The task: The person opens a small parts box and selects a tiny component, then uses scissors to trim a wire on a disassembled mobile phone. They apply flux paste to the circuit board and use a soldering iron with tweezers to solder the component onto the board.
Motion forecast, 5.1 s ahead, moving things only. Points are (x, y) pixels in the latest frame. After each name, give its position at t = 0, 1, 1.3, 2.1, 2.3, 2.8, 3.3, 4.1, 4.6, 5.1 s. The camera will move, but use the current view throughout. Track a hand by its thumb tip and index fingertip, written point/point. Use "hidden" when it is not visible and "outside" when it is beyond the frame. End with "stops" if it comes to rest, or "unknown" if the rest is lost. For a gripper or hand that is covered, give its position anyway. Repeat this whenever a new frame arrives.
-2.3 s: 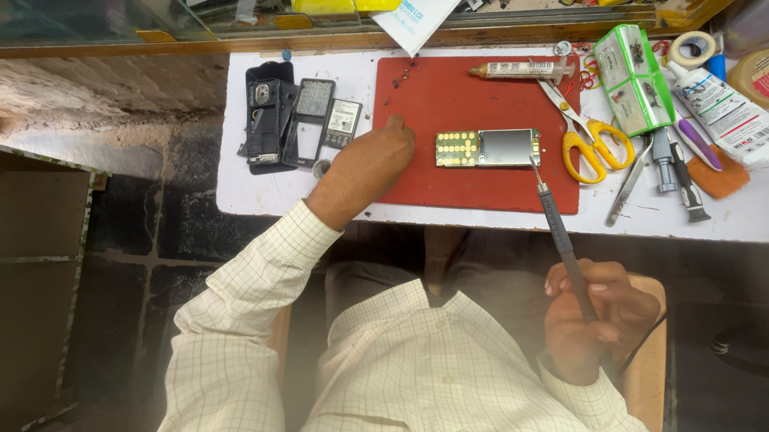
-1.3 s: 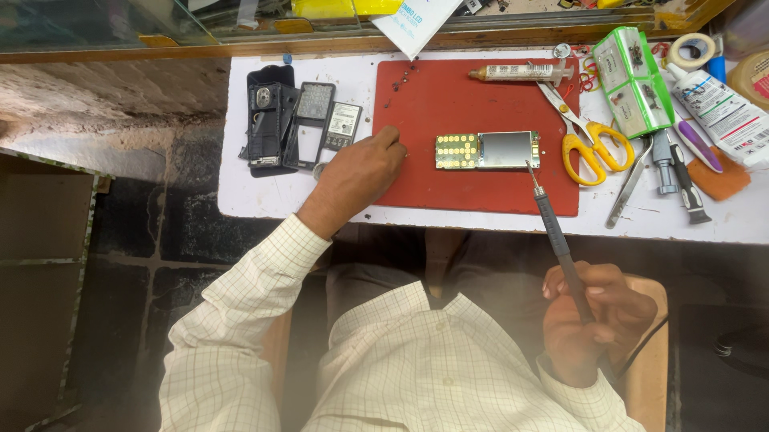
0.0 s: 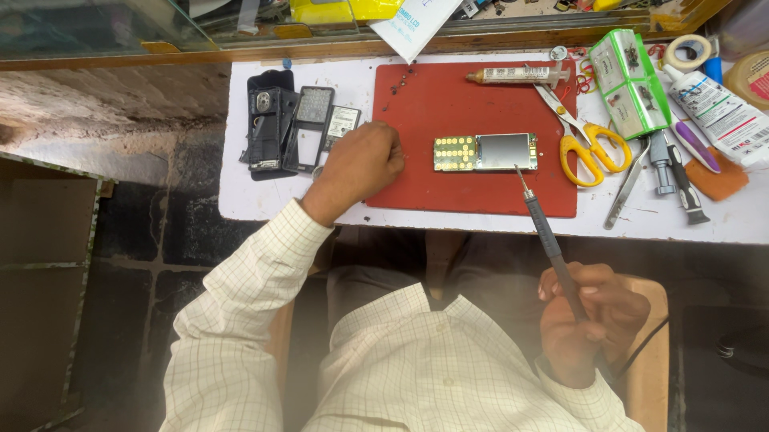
dark grey soldering iron: (550, 246) (548, 249) (530, 237) (503, 245) (495, 245) (495, 234) (497, 240) outside (768, 299) (600, 263)
curved metal tweezers: (627, 187) (627, 187) (627, 187) (627, 187) (627, 187) (627, 187) (627, 187) (627, 187) (635, 194) (504, 264)
left hand: (394, 155)/(387, 157) (396, 154)/(389, 156) (391, 191)/(387, 194) (392, 188)/(390, 187) (393, 185)/(389, 184) (397, 189)/(390, 187) (395, 188)/(387, 185) (591, 195)/(593, 177) (601, 221)/(602, 213) (487, 285)/(481, 281)
right hand: (598, 336)/(596, 290) (598, 332)/(595, 286) (593, 307)/(575, 256) (505, 248)/(512, 235) (498, 243)/(498, 228) (497, 234)/(491, 211) (497, 239)/(492, 216) (735, 344)/(760, 309) (739, 342)/(752, 309) (556, 263)/(581, 263)

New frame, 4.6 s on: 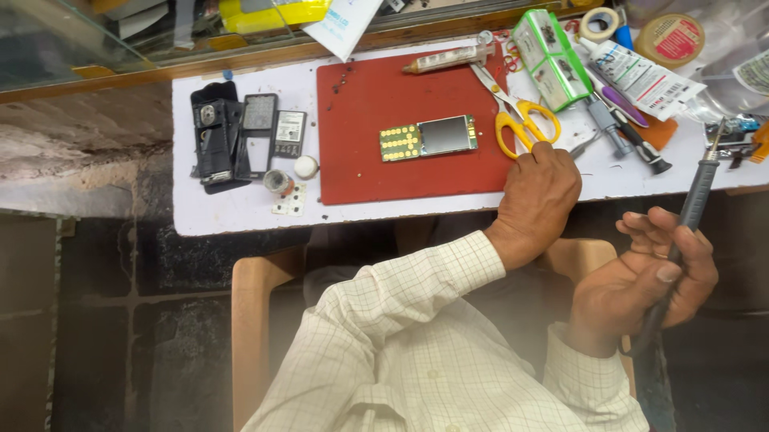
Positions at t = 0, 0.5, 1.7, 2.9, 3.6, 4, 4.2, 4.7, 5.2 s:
dark grey soldering iron: (688, 222) (540, 213) (452, 175) (438, 198) (385, 180) (389, 175) stops
curved metal tweezers: (574, 151) (454, 228) (330, 211) (312, 180) (307, 198) (301, 196) stops
left hand: (548, 181)/(547, 173) (441, 251)/(433, 247) (342, 203)/(329, 196) (327, 185)/(327, 180) (330, 201)/(327, 191) (322, 199)/(318, 188) (322, 193)/(319, 187) stops
right hand: (669, 265)/(678, 235) (503, 221)/(523, 216) (431, 205)/(444, 196) (431, 204)/(422, 177) (353, 191)/(358, 166) (352, 187)/(367, 165) stops

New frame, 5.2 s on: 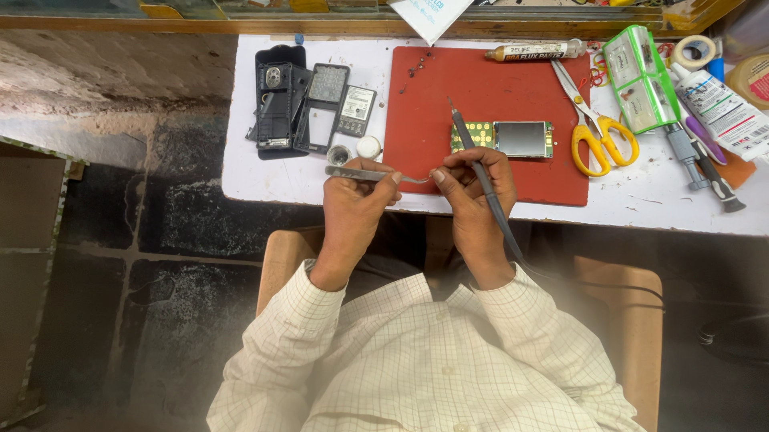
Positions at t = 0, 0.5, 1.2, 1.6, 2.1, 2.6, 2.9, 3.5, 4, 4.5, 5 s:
curved metal tweezers: (374, 175) (373, 180) (391, 183) (398, 195) (401, 196) (401, 196) (401, 196) (401, 197) (401, 197) (401, 197) (395, 195)
left hand: (397, 174)/(395, 172) (395, 183)/(394, 168) (400, 201)/(400, 181) (401, 198)/(408, 186) (404, 196)/(411, 188) (405, 196)/(411, 189) (404, 196)/(412, 190) (406, 196)/(412, 195) (406, 196)/(412, 196) (406, 195)/(412, 195) (397, 192)/(401, 193)
right hand: (437, 173)/(459, 157) (442, 170)/(466, 154) (449, 168)/(475, 151) (445, 166)/(469, 152) stops

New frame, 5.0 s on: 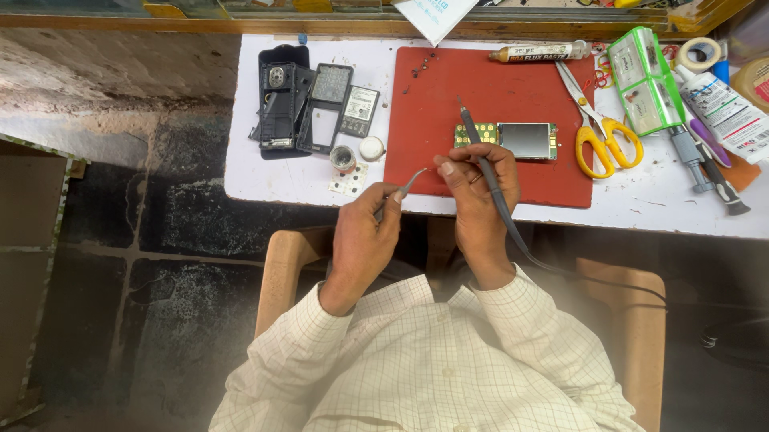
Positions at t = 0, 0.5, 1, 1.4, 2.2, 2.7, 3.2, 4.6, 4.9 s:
dark grey soldering iron: (487, 172) (520, 193) (517, 208) (513, 198) (512, 193) stops
curved metal tweezers: (396, 196) (394, 173) (398, 168) stops
left hand: (398, 193)/(402, 194) (392, 167)/(387, 177) stops
right hand: (449, 165)/(467, 151) (507, 185)/(495, 168) (488, 202)/(493, 185) (483, 192)/(481, 176) (483, 189)/(476, 175) stops

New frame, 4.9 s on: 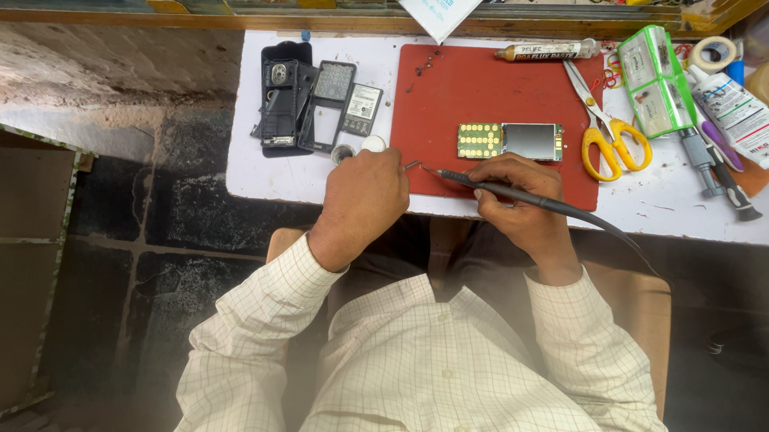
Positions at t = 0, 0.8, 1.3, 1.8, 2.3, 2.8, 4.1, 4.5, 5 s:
dark grey soldering iron: (513, 194) (513, 194) (513, 194) (535, 185) (510, 174) (501, 168) (500, 169) (484, 169) (487, 167)
curved metal tweezers: (399, 170) (399, 170) (398, 170) (386, 155) (397, 163) (406, 177) (414, 138) (424, 142) (426, 146)
left hand: (398, 169)/(388, 180) (398, 168)/(387, 181) (398, 169)/(387, 181) (386, 151)/(382, 159) (398, 159)/(398, 160) (411, 172)/(411, 172) (428, 150)/(428, 159) (428, 156)/(424, 173) (431, 159)/(436, 176)
right hand: (480, 191)/(475, 176) (481, 194)/(474, 178) (481, 192)/(475, 178) (506, 181)/(510, 167) (477, 156)/(480, 140) (447, 153)/(469, 137) (461, 156)/(479, 147) (447, 166)/(467, 154) (450, 163)/(470, 150)

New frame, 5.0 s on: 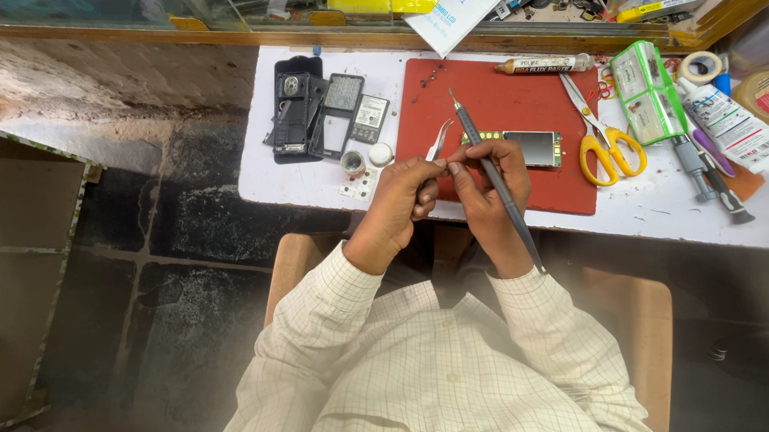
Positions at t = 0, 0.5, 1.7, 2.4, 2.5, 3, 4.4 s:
dark grey soldering iron: (489, 168) (500, 163) (459, 188) (503, 197) (517, 212) (516, 229) (514, 217)
curved metal tweezers: (433, 150) (431, 150) (415, 166) (422, 154) (424, 152) (431, 151) (432, 149)
left hand: (437, 162)/(442, 178) (441, 163)/(441, 173) (425, 172)/(419, 178) (429, 173)/(411, 168) (428, 173)/(412, 168) (434, 174)/(417, 167) (437, 174)/(418, 158)
right hand: (455, 165)/(473, 153) (465, 159)/(482, 147) (440, 175)/(446, 164) (486, 202)/(490, 188) (512, 217)/(504, 195) (487, 214)/(492, 197) (489, 201)/(492, 193)

